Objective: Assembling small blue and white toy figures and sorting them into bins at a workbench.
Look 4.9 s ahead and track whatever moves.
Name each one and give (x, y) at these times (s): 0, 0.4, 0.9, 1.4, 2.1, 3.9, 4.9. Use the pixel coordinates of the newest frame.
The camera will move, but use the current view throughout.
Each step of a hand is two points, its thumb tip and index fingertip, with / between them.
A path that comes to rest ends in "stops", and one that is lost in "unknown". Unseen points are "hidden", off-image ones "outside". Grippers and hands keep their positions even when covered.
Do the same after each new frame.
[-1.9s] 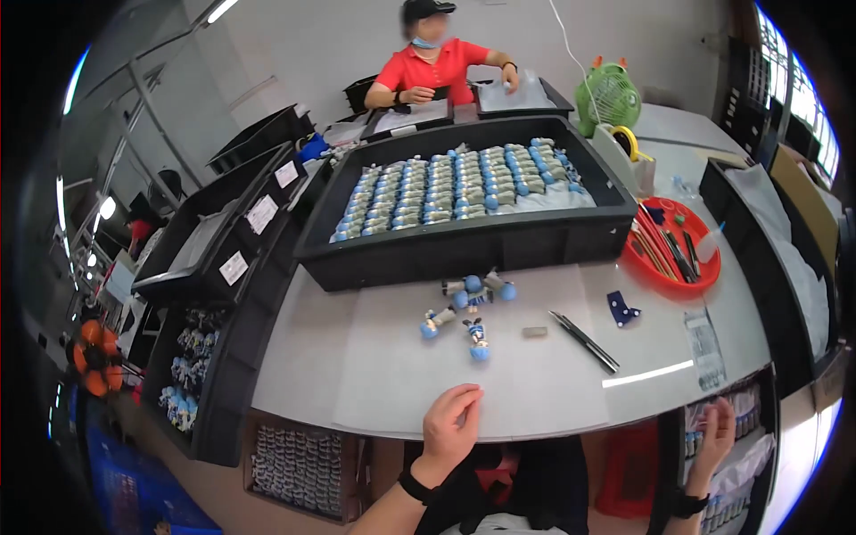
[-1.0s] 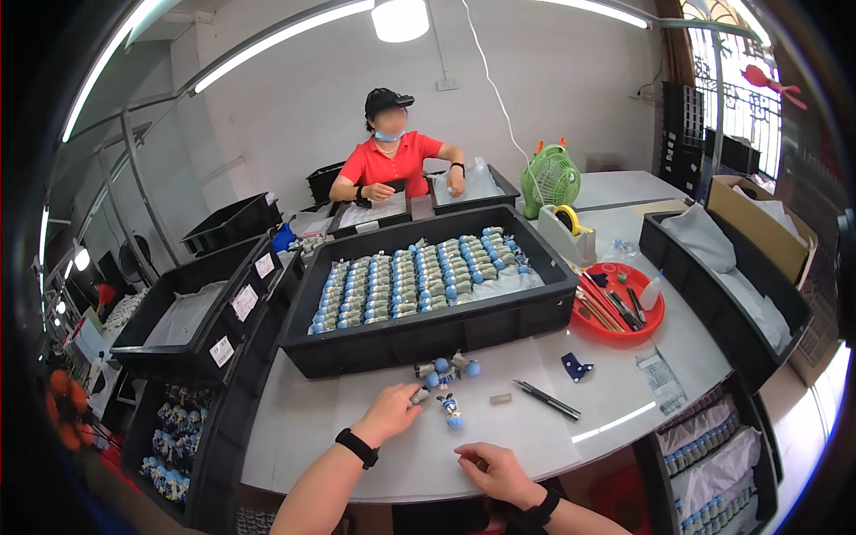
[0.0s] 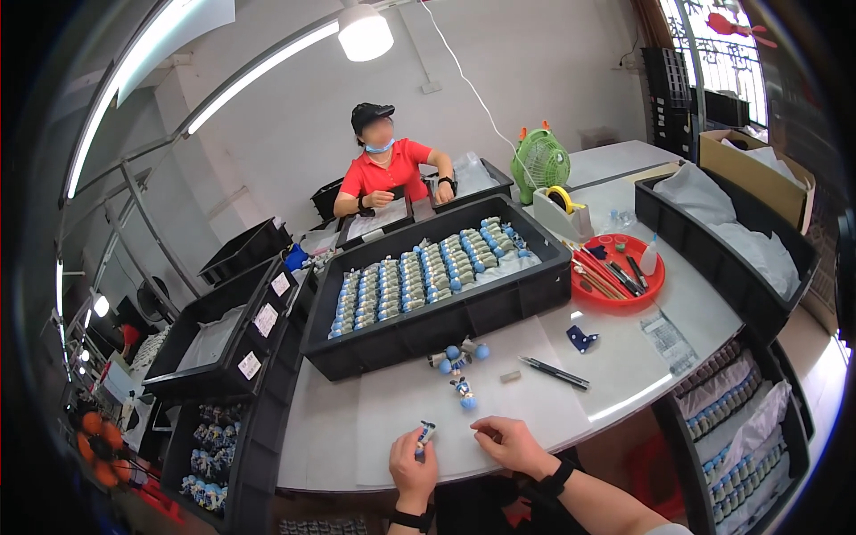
right hand: (479, 436)/(475, 428) (480, 430)/(477, 422) (543, 496)/(542, 490) (617, 496)/(614, 497) (604, 496)/(604, 497) unknown

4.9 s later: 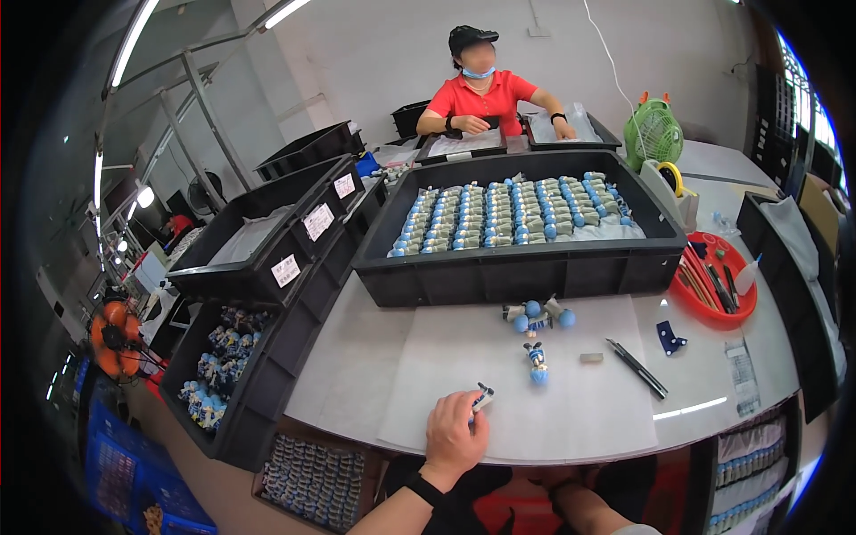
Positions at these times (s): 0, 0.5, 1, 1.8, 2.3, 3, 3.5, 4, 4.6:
blue-haired toy figure: (480, 400) (481, 400) (483, 400) (482, 402) (484, 399) (485, 391) (476, 401) (493, 418) (512, 405)
left hand: (480, 414)/(480, 396) (478, 413)/(478, 397) (480, 413)/(480, 394) (479, 416)/(479, 397) (481, 413)/(481, 395) (483, 406)/(481, 389) (483, 411)/(472, 388) (497, 429)/(483, 400) (489, 399)/(500, 383)

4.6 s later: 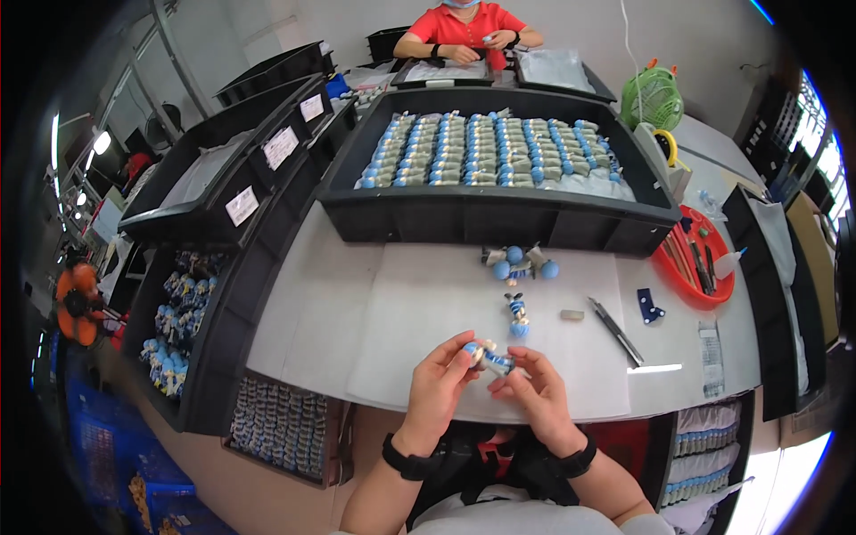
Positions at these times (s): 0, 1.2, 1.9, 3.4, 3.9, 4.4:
blue-haired toy figure: (488, 358) (499, 375) (495, 376) (704, 510) hidden hidden
left hand: (465, 352)/(475, 333) (483, 371)/(495, 356) (486, 384)/(485, 350) (483, 363)/(474, 351) (469, 365)/(462, 350) (510, 332)/(499, 313)
right hand: (511, 375)/(508, 353) (510, 385)/(531, 345) (526, 376)/(516, 358) (700, 512)/(707, 509) (687, 503)/(690, 500) (727, 435)/(725, 421)

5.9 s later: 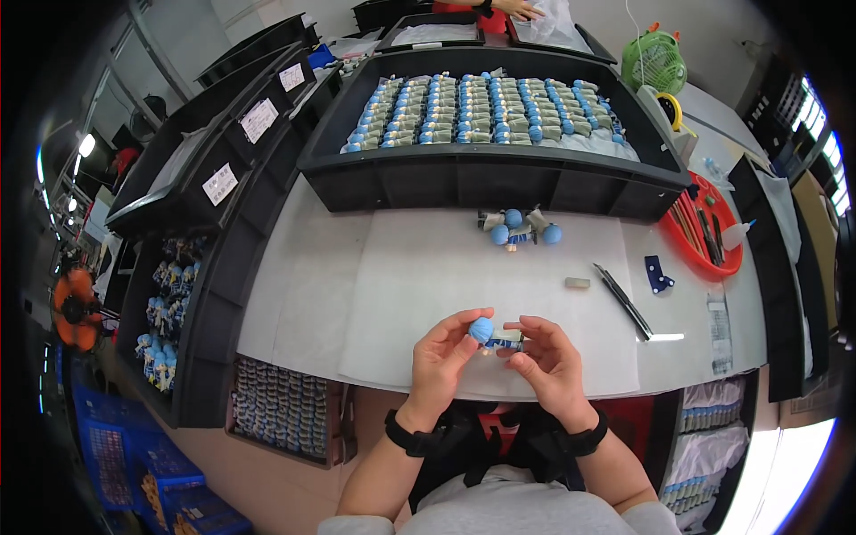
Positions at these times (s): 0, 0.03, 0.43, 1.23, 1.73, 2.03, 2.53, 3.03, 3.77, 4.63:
blue-haired toy figure: (495, 336) (494, 336) (508, 342) (492, 344) (690, 362) (729, 478) hidden hidden hidden hidden
blue-haired toy figure: (512, 235) (512, 235) (512, 235) (512, 235) (512, 235) (512, 235) (512, 235) (509, 238) (506, 336) (506, 332)
left hand: (478, 335)/(485, 312) (477, 335)/(483, 311) (490, 337)/(496, 317) (501, 372)/(487, 318) (476, 348)/(471, 311) (484, 347)/(478, 315) (474, 337)/(476, 314) (496, 247)/(495, 225) (490, 324)/(497, 302) (485, 336)/(491, 310)
right hand: (515, 359)/(522, 322) (514, 359)/(522, 321) (522, 367)/(539, 317) (516, 350)/(511, 328) (687, 376)/(700, 359) (721, 480)/(727, 478) (695, 486)/(695, 485) (742, 427)/(750, 419) (542, 334)/(522, 329) (520, 358)/(537, 316)

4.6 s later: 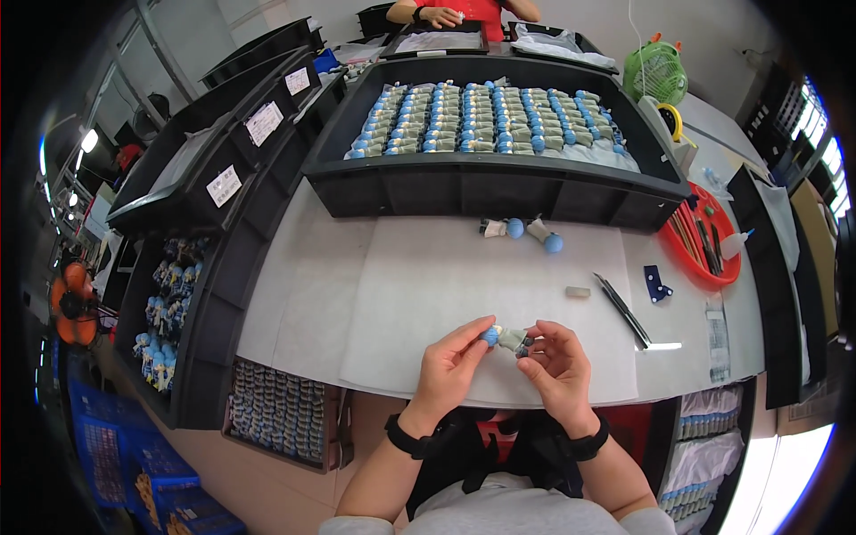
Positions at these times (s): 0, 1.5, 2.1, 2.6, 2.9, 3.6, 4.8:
black and silver utility knife: (623, 310) (623, 310) (624, 319) (561, 364) stops
left hand: (487, 343)/(492, 318) (500, 368)/(494, 322) (506, 368)/(502, 339) (505, 373)/(506, 333) stops
right hand: (521, 365)/(538, 324) (522, 368)/(524, 332) (632, 332)/(629, 306) (544, 370)/(540, 347) (530, 374)/(535, 358) (527, 373)/(539, 362) (530, 374)/(536, 366)

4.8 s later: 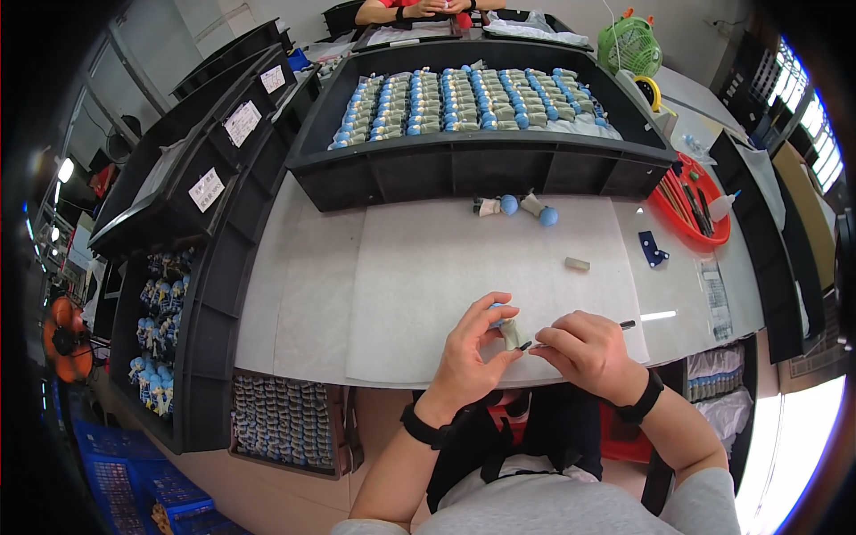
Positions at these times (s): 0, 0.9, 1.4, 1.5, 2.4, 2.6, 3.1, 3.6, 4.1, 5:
blue-haired toy figure: (508, 330) (501, 329) (544, 310) (656, 300) (710, 446) hidden hidden hidden hidden hidden
blue-haired toy figure: (495, 206) (495, 206) (495, 206) (495, 206) (495, 206) (495, 206) (495, 206) (495, 206) (492, 242) (485, 310)
blue-haired toy figure: (539, 210) (539, 210) (539, 210) (539, 210) (539, 210) (539, 210) (539, 210) (539, 210) (527, 219) (494, 240)
black and silver utility knife: (575, 336) (618, 260) (623, 275) (623, 275) (623, 275) (623, 275) (623, 275) (623, 275) (623, 275) (616, 263)
left hand: (518, 353)/(518, 311) (511, 352)/(507, 305) (505, 351)/(494, 302) (502, 346)/(496, 299) (465, 329)/(470, 304) (486, 342)/(488, 317) (514, 345)/(515, 324) (521, 260)/(521, 219) (525, 235)/(512, 220) (487, 300)/(464, 257)
right hand: (542, 348)/(548, 339) (607, 254)/(604, 229) (559, 330)/(553, 305) (660, 321)/(666, 298) (712, 444)/(712, 446) (719, 451)/(726, 453) (704, 351)/(680, 344) (573, 340)/(577, 320) (571, 337)/(573, 319) (626, 282)/(623, 260)

